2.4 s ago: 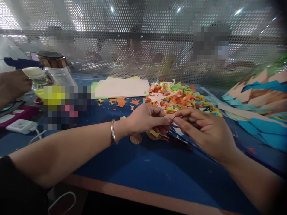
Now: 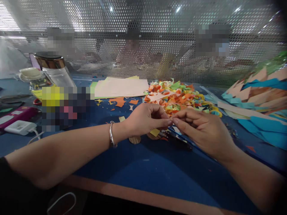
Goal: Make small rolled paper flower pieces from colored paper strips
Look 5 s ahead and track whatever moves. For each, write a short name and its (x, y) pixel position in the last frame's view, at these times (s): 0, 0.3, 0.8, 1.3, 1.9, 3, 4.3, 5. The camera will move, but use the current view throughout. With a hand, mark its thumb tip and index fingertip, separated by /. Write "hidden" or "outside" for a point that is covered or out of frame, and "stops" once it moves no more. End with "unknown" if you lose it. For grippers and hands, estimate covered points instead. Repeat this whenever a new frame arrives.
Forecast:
small peach paper piece: (171, 119) (171, 120) (170, 121) (171, 121) (172, 122) (170, 121) (176, 116) (173, 117)
yellow paper strip: (155, 132) (155, 132) (155, 132) (155, 132) hidden (155, 134) (165, 117) (168, 120)
left hand: (176, 126)/(166, 122) (179, 129)/(165, 123) (179, 131)/(165, 125) (182, 133)/(164, 123) (182, 134)/(168, 122) (152, 136)/(153, 132) (166, 112)/(164, 114) (169, 115)/(164, 116)
right hand: (171, 120)/(171, 125) (170, 121)/(170, 127) (171, 122)/(171, 129) (171, 122)/(174, 130) (171, 122)/(175, 131) (172, 120)/(174, 127) (181, 115)/(179, 119) (178, 116)/(177, 122)

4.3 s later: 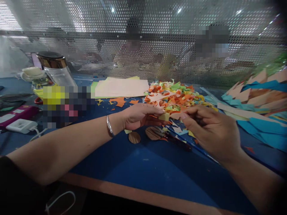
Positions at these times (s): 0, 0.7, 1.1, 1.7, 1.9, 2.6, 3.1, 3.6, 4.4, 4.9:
small peach paper piece: (176, 116) (173, 117) (172, 116) (169, 118) (169, 118) (169, 116) (171, 116) (175, 114) hidden hidden
yellow paper strip: (164, 117) (167, 120) (169, 119) (168, 120) (168, 120) (169, 117) (170, 118) (174, 116) (168, 118) (165, 119)
left hand: (166, 112)/(164, 115) (169, 116)/(164, 116) (174, 116)/(165, 111) (169, 119)/(163, 113) (169, 118)/(163, 113) (175, 115)/(164, 111) (177, 115)/(165, 109) (180, 117)/(169, 109) (173, 120)/(165, 113) (171, 115)/(160, 112)
right hand: (181, 115)/(179, 119) (177, 116)/(177, 122) (175, 118)/(174, 123) (173, 122)/(169, 124) (173, 123)/(170, 125) (172, 121)/(171, 122) (174, 120)/(172, 121) (177, 117)/(176, 120) (173, 118)/(173, 121) (171, 123)/(168, 120)

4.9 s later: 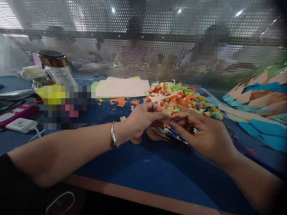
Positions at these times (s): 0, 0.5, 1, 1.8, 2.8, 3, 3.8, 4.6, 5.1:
left hand: (173, 115)/(161, 113) (169, 118)/(162, 115) (175, 117)/(162, 114) (170, 117)/(164, 117) (177, 116)/(167, 117) (178, 116)/(167, 116) (182, 119)/(171, 118) (178, 120)/(166, 120) (176, 121)/(166, 119)
right hand: (173, 124)/(170, 120) (173, 125)/(170, 123) (175, 124)/(171, 124) (174, 122)/(171, 123) (176, 118)/(175, 120) (175, 118)/(175, 119) (176, 118)/(176, 123) (173, 119)/(173, 122) (175, 119)/(173, 123)

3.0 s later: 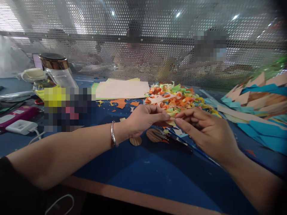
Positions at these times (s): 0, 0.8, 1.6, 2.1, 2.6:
left hand: (178, 117)/(167, 118) (181, 121)/(170, 119) (178, 121)/(166, 122) (175, 123)/(165, 121) (172, 126)/(170, 119)
right hand: (175, 120)/(175, 120) (175, 120)/(176, 124) (173, 121)/(173, 123) (174, 120)/(173, 124) (177, 117)/(180, 127)

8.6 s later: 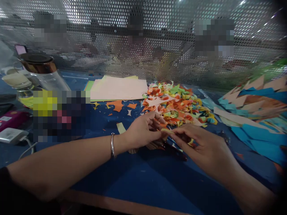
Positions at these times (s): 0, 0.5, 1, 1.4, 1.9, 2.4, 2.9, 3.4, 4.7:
left hand: (169, 138)/(163, 125) (168, 141)/(166, 128) (165, 138)/(162, 129) (166, 136)/(162, 127) (170, 129)/(161, 126) (172, 130)/(163, 126) (172, 130)/(163, 125) (174, 134)/(166, 127) (175, 139)/(167, 130)
right hand: (173, 135)/(170, 138) (172, 135)/(169, 136) (172, 138)/(168, 135) (172, 136)/(170, 137) (173, 135)/(169, 135) (172, 136)/(168, 134) (173, 136)/(171, 133) (174, 136)/(172, 133) (176, 135)/(176, 135)

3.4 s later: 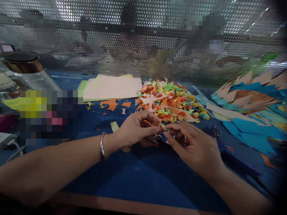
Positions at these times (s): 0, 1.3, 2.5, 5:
left hand: (166, 131)/(159, 124) (167, 136)/(159, 127) (167, 134)/(159, 129) (161, 131)/(152, 125)
right hand: (166, 133)/(165, 130) (168, 132)/(169, 132) (169, 137)/(168, 141) unknown

